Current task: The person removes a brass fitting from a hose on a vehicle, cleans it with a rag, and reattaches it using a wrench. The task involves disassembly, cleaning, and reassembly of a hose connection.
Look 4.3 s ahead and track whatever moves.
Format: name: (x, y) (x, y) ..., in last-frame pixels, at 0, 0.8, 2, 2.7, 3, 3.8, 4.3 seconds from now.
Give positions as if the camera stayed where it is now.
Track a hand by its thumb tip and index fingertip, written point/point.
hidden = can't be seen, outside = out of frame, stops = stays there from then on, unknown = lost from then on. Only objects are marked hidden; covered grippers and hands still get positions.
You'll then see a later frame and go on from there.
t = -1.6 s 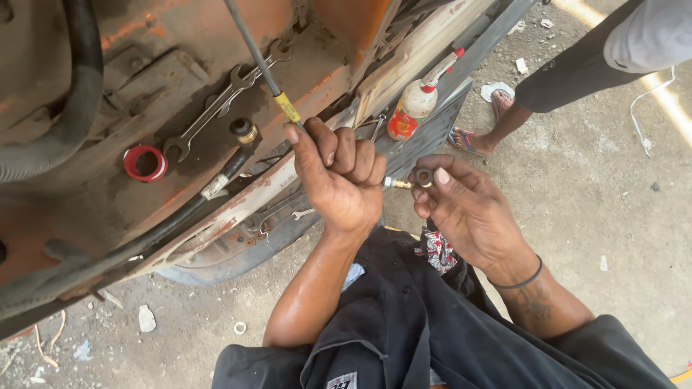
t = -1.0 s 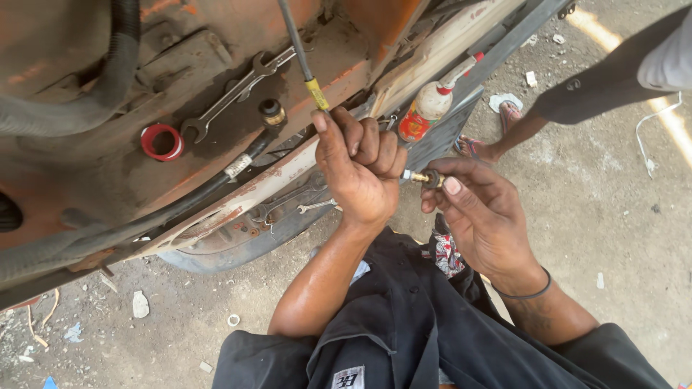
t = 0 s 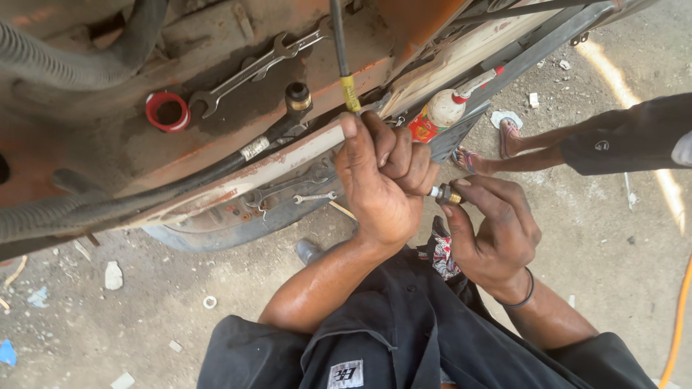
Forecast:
thin black hose with yellow label: (350, 93) (357, 92) (377, 83) (350, 76) (346, 81) (373, 85) (339, 86)
left hand: (341, 123)/(376, 161) (345, 131)/(387, 171) (365, 137)/(396, 168) (332, 107)/(384, 142) (320, 104)/(368, 156) (365, 109)/(408, 145) (324, 111)/(372, 154)
right hand: (443, 198)/(464, 182) (457, 190)/(460, 180) (429, 185)/(428, 187) (448, 190)/(460, 172) (450, 197)/(464, 171) (455, 176)/(441, 197) (450, 185)/(463, 169)

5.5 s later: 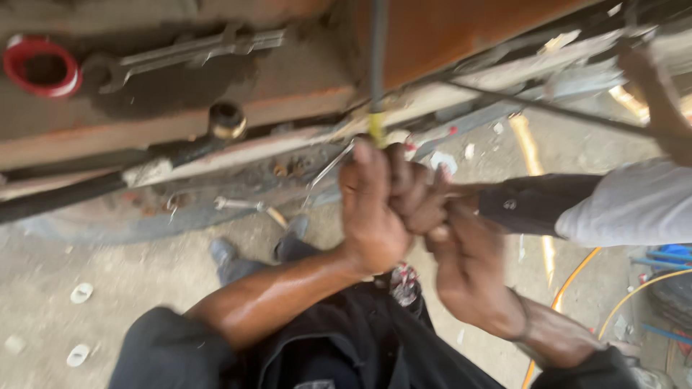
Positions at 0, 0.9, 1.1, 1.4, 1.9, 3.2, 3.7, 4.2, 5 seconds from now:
thin black hose with yellow label: (377, 128) (375, 92) (368, 100) (378, 101) (372, 117) (345, 148) (344, 148) (336, 147) (345, 149)
brass hose fitting: hidden (476, 212) (479, 221) (487, 223) (465, 233) hidden (418, 239) (426, 239) (439, 239)
left hand: (355, 145)/(388, 192) (432, 206)/(447, 179) (432, 212)/(433, 196) (438, 225)/(455, 192) (427, 242)/(446, 217) (391, 251)/(390, 225) (389, 253)/(399, 219) (389, 242)/(391, 220) (402, 248)/(417, 220)
right hand: (438, 221)/(433, 229) (463, 206)/(488, 193) (473, 216)/(500, 201) (488, 209)/(509, 191) (480, 227)/(497, 205) (424, 246)/(428, 245) (425, 250)/(437, 244) (427, 245)/(446, 209) (433, 241)/(462, 215)

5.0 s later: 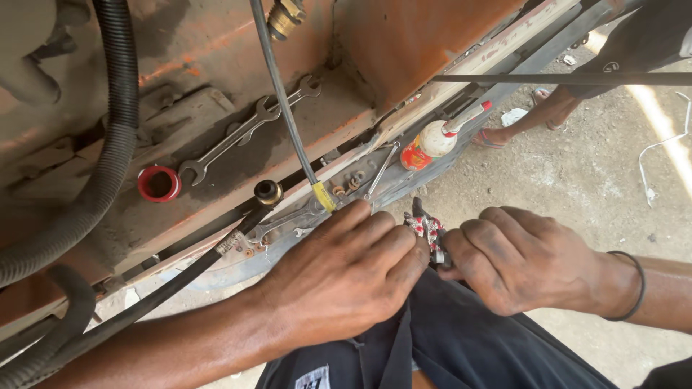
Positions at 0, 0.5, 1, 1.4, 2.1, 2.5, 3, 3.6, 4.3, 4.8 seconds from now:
thin black hose with yellow label: (323, 196) (322, 169) (322, 158) (336, 153) (297, 172) (284, 168) (283, 164) (293, 167) (311, 156) (248, 179)
brass hose fitting: (442, 257) (451, 243) (458, 234) (386, 279) (301, 296) (285, 286) (289, 282) (318, 299) (368, 279) (319, 281)
small open-end wrench: (278, 108) (278, 108) (278, 108) (278, 108) (275, 86) (296, 100) (322, 117) (354, 138) (387, 302) (354, 296)
medium open-end wrench: (228, 143) (228, 143) (228, 143) (228, 143) (228, 143) (213, 139) (213, 154) stops
left hand: (395, 279)/(407, 249) (390, 241)/(399, 216) (413, 239)/(420, 207) (378, 258)/(370, 222) (306, 280)/(296, 250) (290, 278)/(283, 241) (295, 273)/(283, 235) (324, 263)/(328, 249) (354, 253)/(380, 234) (330, 319)/(302, 231)
right hand: (439, 258)/(461, 230) (447, 258)/(455, 226) (452, 246)/(456, 211) (409, 262)/(411, 234) (253, 136)/(220, 111) (260, 126)/(241, 108) (267, 118)/(242, 95) (362, 155)/(361, 146) (398, 301)/(393, 287) (366, 287)/(358, 276)

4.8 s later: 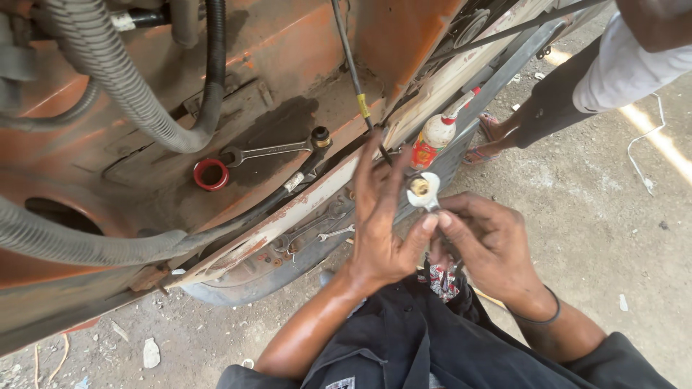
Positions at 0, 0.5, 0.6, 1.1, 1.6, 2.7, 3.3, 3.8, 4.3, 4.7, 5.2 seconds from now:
thin black hose with yellow label: (363, 106) (370, 109) (364, 114) (367, 109) (385, 87) (410, 68) (371, 82) (368, 90) (377, 75) (389, 77) (389, 64)
brass hose fitting: (419, 187) (414, 191) (409, 195) (391, 191) (370, 175) (394, 162) (393, 158) (396, 149) (385, 142) (404, 149) (396, 139)
small open-end wrench: (437, 219) (412, 221) (408, 229) (394, 231) (401, 195) (426, 185) (394, 186) (395, 182) (391, 188) (399, 191) (393, 173)
large open-end wrench: hidden hidden hidden hidden hidden hidden (484, 179) (486, 188) (534, 217) (460, 186) (488, 199)
left hand: (433, 217)/(401, 150) (422, 218)/(405, 163) (417, 220)/(403, 169) (390, 219)/(374, 169) (388, 192)/(389, 166) (400, 185)/(397, 152) (391, 183)/(392, 149) (397, 174)/(397, 146) (390, 167)/(389, 144) (400, 172)/(401, 144) (400, 161)/(404, 145)
right hand: (442, 217)/(431, 215) (427, 223)/(424, 212) (425, 227)/(420, 218) (409, 219)/(404, 213) (417, 193)/(414, 188) (331, 220)/(321, 207) (480, 213)/(470, 203) (501, 221)/(488, 219) (520, 238)/(512, 227) (477, 226)/(473, 209) (489, 225)/(485, 214)

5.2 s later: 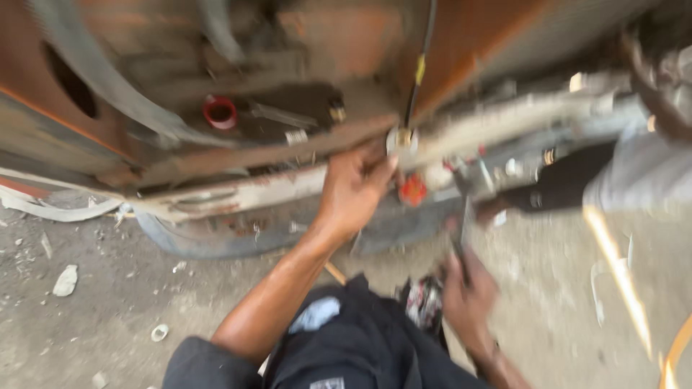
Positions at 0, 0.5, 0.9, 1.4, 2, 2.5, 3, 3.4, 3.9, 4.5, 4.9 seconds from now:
thin black hose with yellow label: (419, 69) (430, 76) (423, 78) (417, 106) (490, 33) (501, 23) (506, 34) (498, 36) (480, 40) (473, 58) (467, 63)
brass hose fitting: (403, 137) (392, 152) (358, 127) (398, 124) (572, 38) (555, 43) (605, 18) outside (536, 52) (486, 100) (468, 116)
small open-end wrench: (391, 162) (374, 188) (363, 179) (396, 161) (550, 68) (528, 77) (505, 60) (508, 56) (521, 92) (507, 121) (467, 130)
large open-end wrench: (464, 227) (460, 116) (397, 92) (426, 87) (587, 44) (595, 27) (605, 40) (612, 52) (592, 62) (564, 89) (525, 104)
left hand: (400, 157)/(408, 146) (383, 170)/(393, 147) (355, 155)/(371, 139) (391, 143)/(403, 111) (550, 69)/(551, 58) (533, 73)/(531, 60) (521, 65)/(510, 56) (526, 60)/(508, 50) (520, 105)/(521, 61) (502, 134)/(516, 75) (486, 140)/(483, 120)
right hand: (458, 251)/(457, 240) (436, 166)/(447, 138) (387, 138)/(392, 123) (402, 131)/(407, 114) (528, 74)/(531, 62) (534, 63)/(536, 47) (572, 50)/(556, 41) (579, 41)/(567, 40) (522, 77)/(527, 66) (482, 114)/(496, 101) (460, 118)/(482, 115)

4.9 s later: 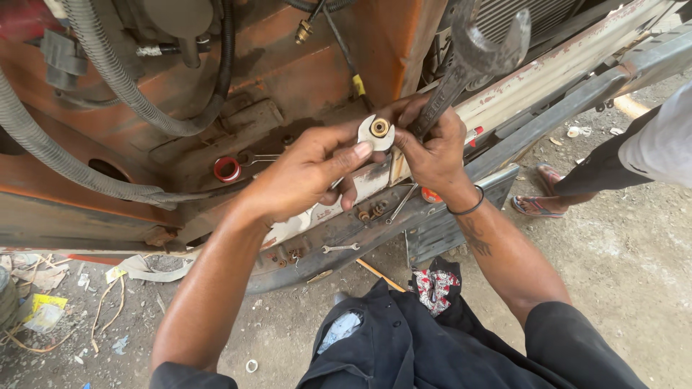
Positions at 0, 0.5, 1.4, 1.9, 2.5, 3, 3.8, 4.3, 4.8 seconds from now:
thin black hose with yellow label: (358, 85) (351, 86) (334, 103) (336, 116) (356, 108) (365, 110) (366, 103) (358, 111) (344, 109)
brass hose fitting: (379, 128) (374, 147) (372, 159) (378, 157) (344, 181) (341, 182) (334, 167) (318, 168) (313, 172)
small open-end wrench: (365, 143) (359, 163) (360, 172) (366, 171) (333, 176) (329, 190) (320, 199) (366, 183) (306, 143)
large open-end wrench: (443, 97) (418, 127) (418, 196) (443, 186) (477, 173) (387, 124) (385, 167) (382, 191) (315, 130)
left hand: (372, 149)/(389, 127) (367, 165)/(380, 140) (358, 182)/(362, 148) (370, 181)/(370, 156) (352, 189)/(353, 175) (355, 188)/(356, 176) (337, 187)/(329, 164) (321, 177)/(323, 170) (313, 183)/(315, 175)
right hand: (388, 128)/(408, 120) (398, 160)/(404, 149) (427, 221)/(422, 202) (455, 245)/(448, 234) (448, 199)/(449, 187) (366, 144)/(365, 148) (372, 180)/(359, 191) (383, 197)/(393, 196) (325, 136)/(321, 102)

